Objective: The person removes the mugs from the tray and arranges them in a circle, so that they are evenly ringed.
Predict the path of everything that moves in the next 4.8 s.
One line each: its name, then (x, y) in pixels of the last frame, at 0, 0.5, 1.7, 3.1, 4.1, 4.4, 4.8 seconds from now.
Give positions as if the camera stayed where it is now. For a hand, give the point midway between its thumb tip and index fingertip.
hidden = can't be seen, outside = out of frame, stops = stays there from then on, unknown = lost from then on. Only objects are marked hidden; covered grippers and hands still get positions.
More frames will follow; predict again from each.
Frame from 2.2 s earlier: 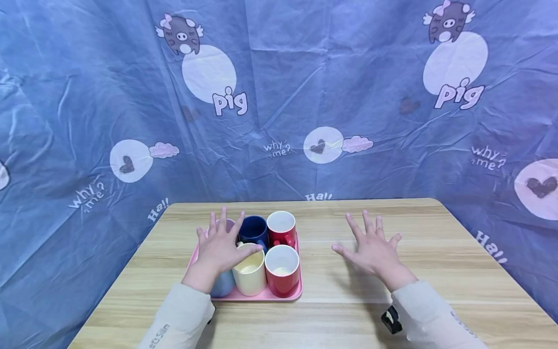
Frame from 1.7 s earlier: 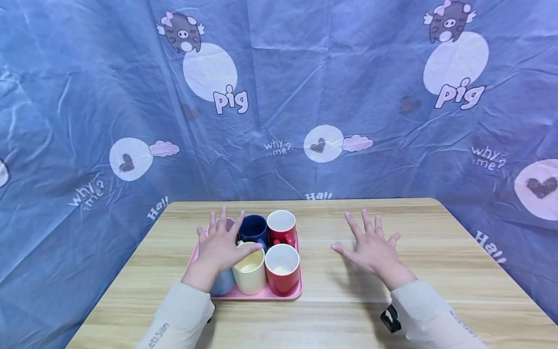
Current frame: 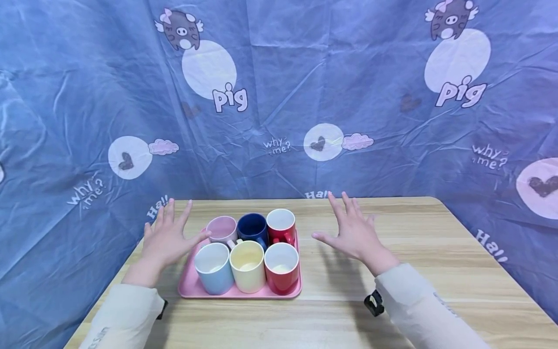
red mug with white interior: (282, 269) (282, 269) (282, 269) (281, 267) (286, 242) (293, 219) (309, 199)

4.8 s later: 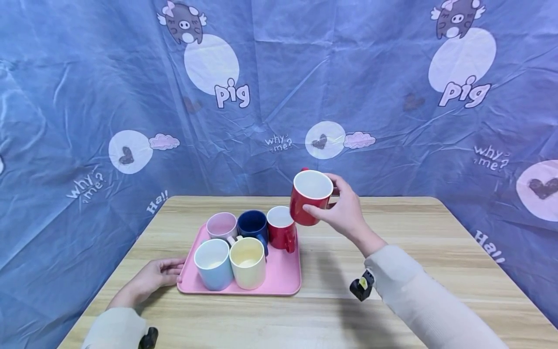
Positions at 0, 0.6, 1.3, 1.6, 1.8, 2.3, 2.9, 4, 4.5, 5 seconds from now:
red mug with white interior: (310, 197) (338, 193) (357, 205) (359, 211) (361, 212) (364, 215) stops
right hand: (319, 191) (347, 187) (367, 200) (368, 206) (370, 207) (374, 210) (376, 207) (369, 176) (340, 182) (310, 199)

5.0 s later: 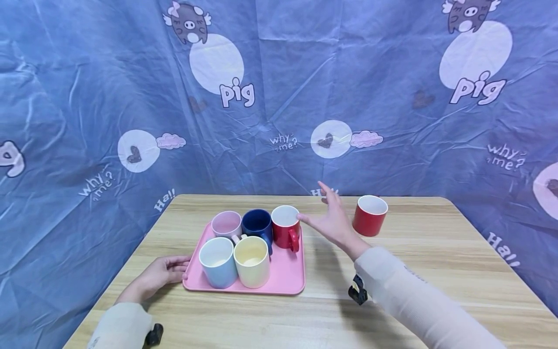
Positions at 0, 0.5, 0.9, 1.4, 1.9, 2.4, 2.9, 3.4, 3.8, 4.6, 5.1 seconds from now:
cream yellow mug: (252, 262) (252, 262) (252, 262) (252, 262) (252, 262) (252, 262) (251, 262) (252, 251) (257, 225) (306, 192) (342, 185)
right hand: (314, 199) (289, 222) (275, 239) (265, 254) (259, 259) (255, 258) (257, 259) (258, 246) (263, 221) (314, 186) (354, 178)

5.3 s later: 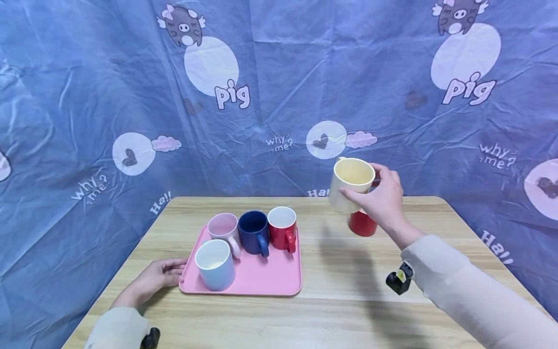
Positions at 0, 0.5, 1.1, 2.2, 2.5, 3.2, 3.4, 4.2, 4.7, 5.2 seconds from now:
cream yellow mug: (350, 185) (383, 189) (406, 202) (397, 229) stops
right hand: (362, 177) (397, 182) (421, 196) (412, 224) (409, 226) (409, 226) (408, 226) (421, 210) (427, 187) (401, 171)

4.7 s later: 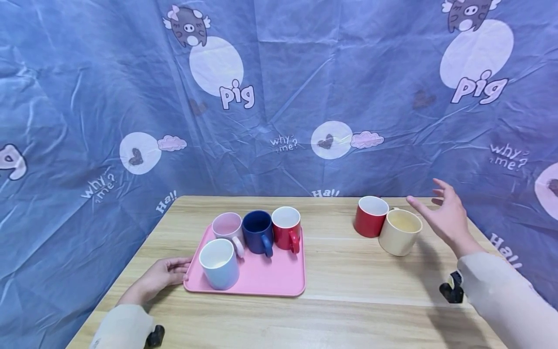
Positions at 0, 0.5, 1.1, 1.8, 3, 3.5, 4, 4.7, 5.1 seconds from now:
right hand: (434, 188) (408, 172) (353, 178) (301, 205) (249, 247) (236, 256) (227, 257) (221, 259) (220, 260)

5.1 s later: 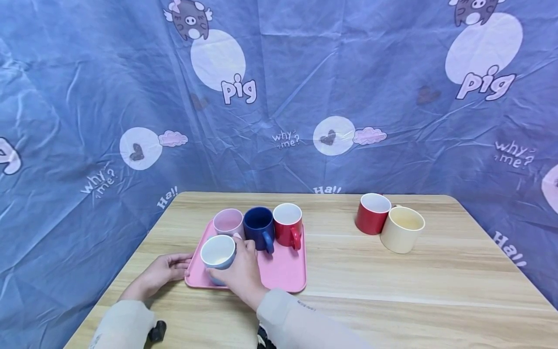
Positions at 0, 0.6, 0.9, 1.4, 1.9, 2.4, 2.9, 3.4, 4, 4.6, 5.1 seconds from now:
light blue mug: (219, 259) (217, 252) (217, 238) (240, 210) (280, 193) (312, 189) (331, 198) (340, 211) (344, 222) stops
right hand: (221, 257) (219, 249) (218, 234) (244, 204) (285, 186) (320, 182) (340, 191) (349, 206) (353, 218) (356, 219) (359, 220)

